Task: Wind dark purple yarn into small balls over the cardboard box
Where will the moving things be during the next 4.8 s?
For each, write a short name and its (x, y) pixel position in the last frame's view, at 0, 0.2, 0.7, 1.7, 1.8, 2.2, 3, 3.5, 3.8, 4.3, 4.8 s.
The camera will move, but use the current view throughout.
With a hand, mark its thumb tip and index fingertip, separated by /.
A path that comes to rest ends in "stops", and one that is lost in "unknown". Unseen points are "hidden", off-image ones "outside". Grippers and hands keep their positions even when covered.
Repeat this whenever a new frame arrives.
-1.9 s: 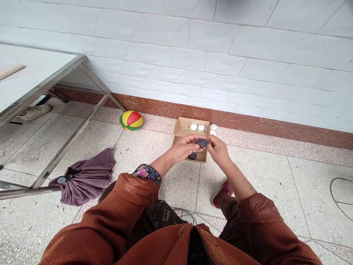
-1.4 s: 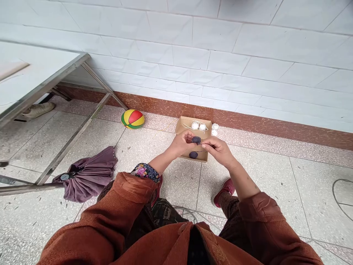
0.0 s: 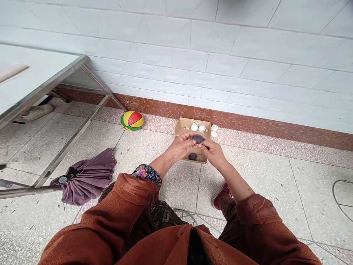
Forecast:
right hand: (199, 145)/(197, 148) (196, 149)/(195, 151) (201, 142)/(199, 146) (195, 149)/(194, 152) (197, 148)/(195, 151) (202, 140)/(201, 144) (203, 138)/(202, 142) (198, 144)/(197, 146) (203, 137)/(203, 142) (195, 148)/(192, 150) (201, 138)/(200, 142)

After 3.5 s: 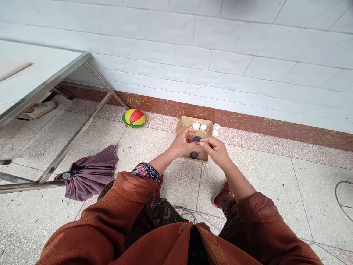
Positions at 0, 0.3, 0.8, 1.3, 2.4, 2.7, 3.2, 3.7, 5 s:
dark purple yarn ball: (197, 138) (202, 141) (196, 138) (200, 145) (198, 139) (195, 136) (201, 148) (194, 137) (202, 144)
left hand: (199, 144)/(196, 133) (201, 145)/(202, 133) (197, 141)/(196, 133) (200, 147)/(202, 137) (197, 141)/(198, 135) (194, 138)/(194, 133) (201, 152)/(203, 139) (196, 139)/(194, 135) (201, 149)/(201, 135)
right hand: (200, 143)/(199, 145) (205, 135)/(205, 141) (196, 146)/(194, 149) (203, 137)/(202, 141) (201, 140)/(199, 143) (196, 147)/(194, 149) (204, 139)/(203, 142) (196, 147)/(194, 149) (205, 137)/(204, 141)

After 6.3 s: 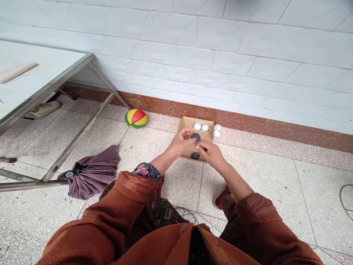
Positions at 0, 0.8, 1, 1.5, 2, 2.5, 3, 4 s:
dark purple yarn ball: (196, 137) (199, 138) (196, 138) (198, 138) (204, 143) (202, 143) (196, 138) (199, 141)
left hand: (197, 140)/(194, 131) (199, 142)/(197, 131) (197, 141)/(195, 136) (200, 140)/(201, 135) (203, 146)/(203, 140) (202, 146)/(205, 140) (199, 142)/(195, 134) (201, 146)/(198, 139)
right hand: (197, 147)/(194, 149) (200, 144)/(201, 148) (196, 148)/(195, 152) (196, 146)/(196, 150) (207, 138)/(208, 142) (203, 140)/(203, 144) (199, 146)/(199, 149) (207, 139)/(205, 143)

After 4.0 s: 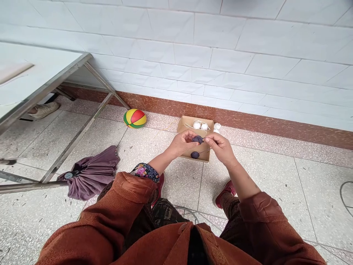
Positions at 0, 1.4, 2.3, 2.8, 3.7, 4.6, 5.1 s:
dark purple yarn ball: (197, 140) (196, 134) (201, 135) (214, 151) (199, 157) (197, 158) (194, 146)
left hand: (200, 145)/(197, 138) (196, 139)/(195, 131) (203, 139)/(202, 132) (214, 157)/(215, 148) (197, 163)/(201, 140) (196, 166)/(198, 143) (197, 154)/(194, 144)
right hand: (205, 139)/(204, 142) (199, 143)/(197, 145) (199, 145)/(199, 148) (223, 136)/(221, 140) (202, 142)/(203, 145) (200, 144)/(200, 147) (194, 160)/(193, 162)

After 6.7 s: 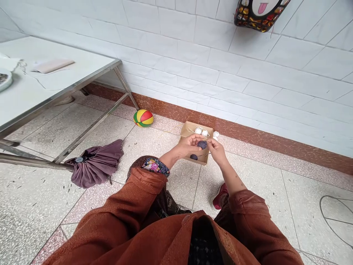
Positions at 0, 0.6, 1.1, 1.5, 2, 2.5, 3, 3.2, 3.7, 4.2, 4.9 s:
left hand: (203, 151)/(204, 140) (202, 151)/(201, 144) (203, 147)/(202, 141) (200, 144)/(197, 138) (203, 150)/(205, 141) (199, 147)/(199, 140) (203, 153)/(204, 141) (203, 154)/(204, 143) (198, 146)/(196, 140) (203, 155)/(204, 145) (202, 154)/(204, 144)
right hand: (205, 142)/(206, 146) (202, 149)/(201, 152) (204, 144)/(203, 148) (199, 150)/(198, 152) (207, 142)/(206, 146) (199, 151)/(198, 153) (207, 142)/(207, 147) (208, 142)/(208, 146) (197, 150)/(197, 154) (204, 144)/(204, 148) (207, 143)/(206, 147)

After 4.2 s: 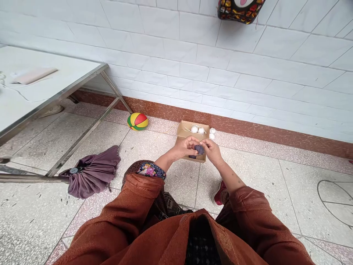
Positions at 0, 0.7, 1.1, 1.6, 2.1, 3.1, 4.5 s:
dark purple yarn ball: (199, 149) (198, 149) (194, 144) (196, 143) (198, 152) (195, 141) (199, 150)
left hand: (199, 154)/(200, 144) (198, 152)/(200, 142) (196, 147)/(195, 141) (195, 145)/(196, 139) (199, 155)/(200, 147) (194, 143)/(196, 137) (198, 155)/(203, 141)
right hand: (200, 142)/(200, 147) (202, 142)/(202, 146) (195, 153)/(193, 155) (196, 148)/(195, 150) (205, 142)/(203, 144) (195, 148)/(195, 152) (202, 142)/(201, 146)

